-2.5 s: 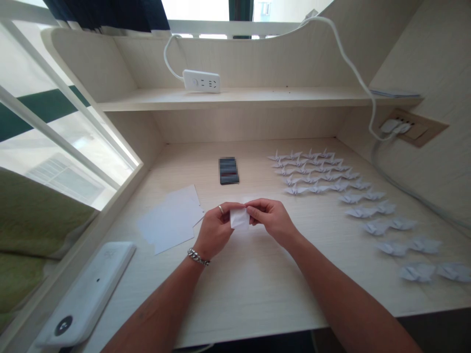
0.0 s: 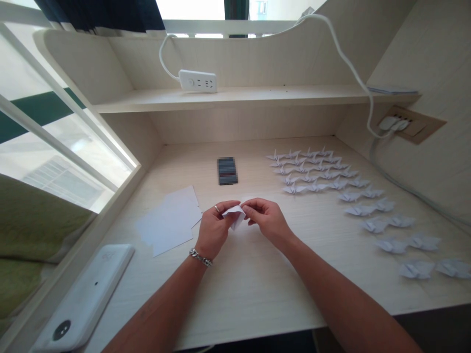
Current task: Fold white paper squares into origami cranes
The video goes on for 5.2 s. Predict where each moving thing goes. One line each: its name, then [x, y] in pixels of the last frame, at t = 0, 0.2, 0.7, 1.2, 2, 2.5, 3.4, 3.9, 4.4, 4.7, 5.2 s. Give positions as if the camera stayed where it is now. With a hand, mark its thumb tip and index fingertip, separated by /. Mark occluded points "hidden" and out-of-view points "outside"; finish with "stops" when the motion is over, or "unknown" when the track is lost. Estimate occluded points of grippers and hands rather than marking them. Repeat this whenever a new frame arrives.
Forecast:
partly folded white origami paper: [235, 214] [236, 213] [235, 214] [236, 213] [239, 212] [233, 209] [226, 210] [226, 212] [227, 212] [224, 210] [229, 209]
left hand: [239, 212]/[238, 204] [240, 209]/[240, 205] [242, 210]/[242, 208] [242, 214]/[246, 208] [248, 217]/[244, 204] [240, 209]/[234, 200] [234, 204]/[230, 199] [233, 205]/[229, 200] [233, 205]/[230, 200] [232, 203]/[227, 198] [238, 207]/[231, 196]
right hand: [243, 208]/[240, 209] [243, 211]/[240, 208] [242, 213]/[236, 207] [241, 214]/[237, 206] [243, 210]/[244, 208] [239, 212]/[241, 210] [233, 216]/[234, 219] [231, 221]/[231, 225] [231, 218]/[234, 224] [232, 223]/[234, 223] [233, 217]/[237, 223]

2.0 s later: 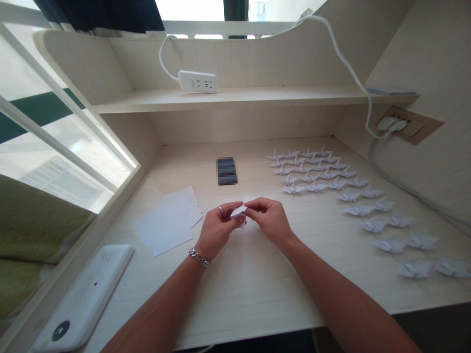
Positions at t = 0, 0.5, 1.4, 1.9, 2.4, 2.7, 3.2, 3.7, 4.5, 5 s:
partly folded white origami paper: [239, 212] [233, 209] [226, 210] [226, 212] [227, 212] [224, 210] [229, 209] [236, 214] [243, 210] [243, 212]
left hand: [248, 217]/[244, 204] [240, 209]/[234, 200] [234, 205]/[230, 199] [233, 205]/[228, 200] [233, 205]/[230, 200] [231, 203]/[227, 198] [238, 207]/[231, 196] [241, 215]/[239, 203] [238, 206]/[241, 206] [238, 209]/[242, 206]
right hand: [243, 210]/[244, 208] [239, 212]/[241, 210] [233, 216]/[233, 219] [231, 221]/[231, 225] [231, 219]/[233, 224] [232, 223]/[234, 223] [233, 217]/[237, 223] [244, 211]/[239, 206] [243, 208]/[244, 209] [242, 210]/[243, 211]

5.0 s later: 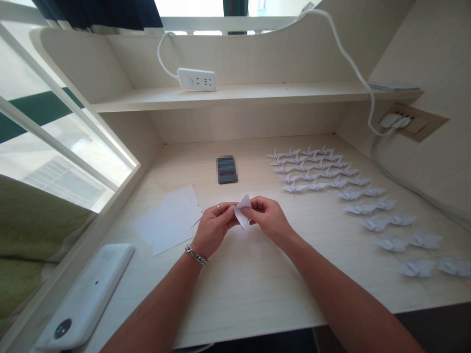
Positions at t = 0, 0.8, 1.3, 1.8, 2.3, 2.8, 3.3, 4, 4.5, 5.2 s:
partly folded white origami paper: [243, 211] [240, 211] [240, 214] [246, 221] [243, 218] [244, 210] [246, 206] [247, 205] [243, 216] [242, 207]
left hand: [237, 208]/[241, 205] [241, 210]/[239, 211] [244, 212]/[240, 214] [248, 221]/[245, 224] [246, 214]/[243, 217] [245, 212]/[238, 209] [249, 215]/[240, 205] [249, 217]/[241, 205] [238, 214]/[238, 212] [243, 212]/[239, 213]
right hand: [241, 209]/[242, 210] [241, 207]/[239, 210] [241, 210]/[241, 209] [249, 200]/[247, 202] [242, 209]/[236, 212] [242, 208]/[238, 211] [244, 203]/[241, 206] [245, 202]/[244, 204] [247, 210]/[242, 209] [243, 210]/[248, 201]

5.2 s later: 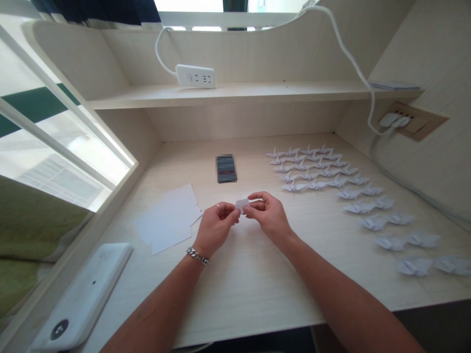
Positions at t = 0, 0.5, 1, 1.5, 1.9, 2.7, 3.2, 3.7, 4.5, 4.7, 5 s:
left hand: [243, 211]/[239, 212] [240, 212]/[239, 215] [239, 212]/[237, 208] [239, 211]/[234, 204] [239, 213]/[233, 205] [235, 208]/[226, 201] [243, 213]/[238, 210] stops
right hand: [243, 209]/[248, 200] [242, 209]/[242, 211] [242, 211]/[241, 214] [243, 209]/[242, 215] [238, 219]/[240, 213] [242, 209]/[242, 211] [245, 204]/[244, 201] [243, 208]/[239, 200] [243, 208]/[243, 206] [241, 209]/[244, 208] [239, 213]/[240, 210]

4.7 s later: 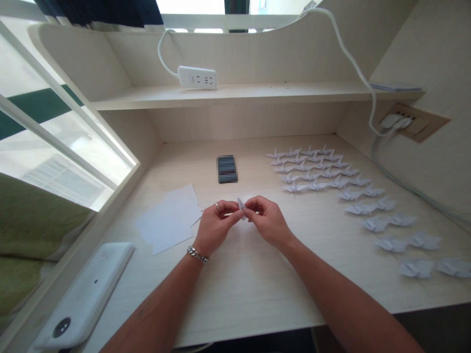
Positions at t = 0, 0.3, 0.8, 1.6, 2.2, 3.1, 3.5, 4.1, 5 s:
partly folded white origami paper: [241, 208] [240, 209] [240, 210] [244, 217] [243, 219] [242, 217] [241, 218] [238, 214] [236, 218]
left hand: [244, 213]/[239, 210] [240, 210]/[238, 209] [239, 208]/[238, 207] [244, 212]/[242, 212] [242, 215]/[242, 198] [242, 214]/[239, 206] [242, 211]/[240, 215] [240, 210]/[239, 215] [238, 205]/[238, 215]
right hand: [242, 210]/[245, 209] [240, 214]/[241, 211] [241, 213]/[241, 210] [243, 208]/[244, 206] [243, 209]/[248, 205] [241, 213]/[243, 211] [239, 218]/[241, 216] [237, 217]/[243, 226] [236, 217]/[242, 226]

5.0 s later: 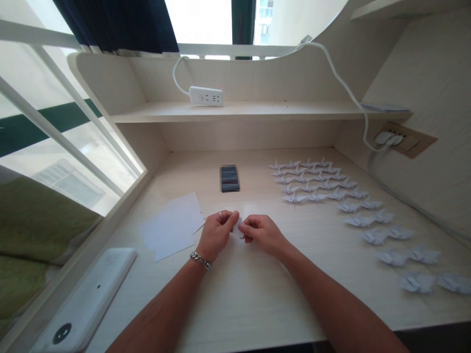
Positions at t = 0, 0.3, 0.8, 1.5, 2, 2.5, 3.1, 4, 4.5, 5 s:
partly folded white origami paper: [238, 227] [239, 221] [247, 221] [242, 213] [243, 213] [242, 213] [242, 214] [242, 214] [242, 217] [236, 220]
left hand: [241, 213]/[240, 224] [243, 218]/[240, 224] [247, 226]/[245, 226] [244, 220]/[240, 211] [244, 221]/[239, 211] [243, 221]/[239, 210] [242, 222]/[240, 209] [242, 221]/[243, 217] [242, 224]/[244, 220] [236, 211]/[236, 217]
right hand: [238, 225]/[244, 234] [240, 220]/[243, 229] [245, 216]/[247, 218] [244, 218]/[244, 208] [245, 219]/[245, 208] [245, 219]/[247, 210] [245, 219]/[247, 211] [243, 220]/[246, 213] [243, 220]/[246, 217] [240, 229]/[241, 227]

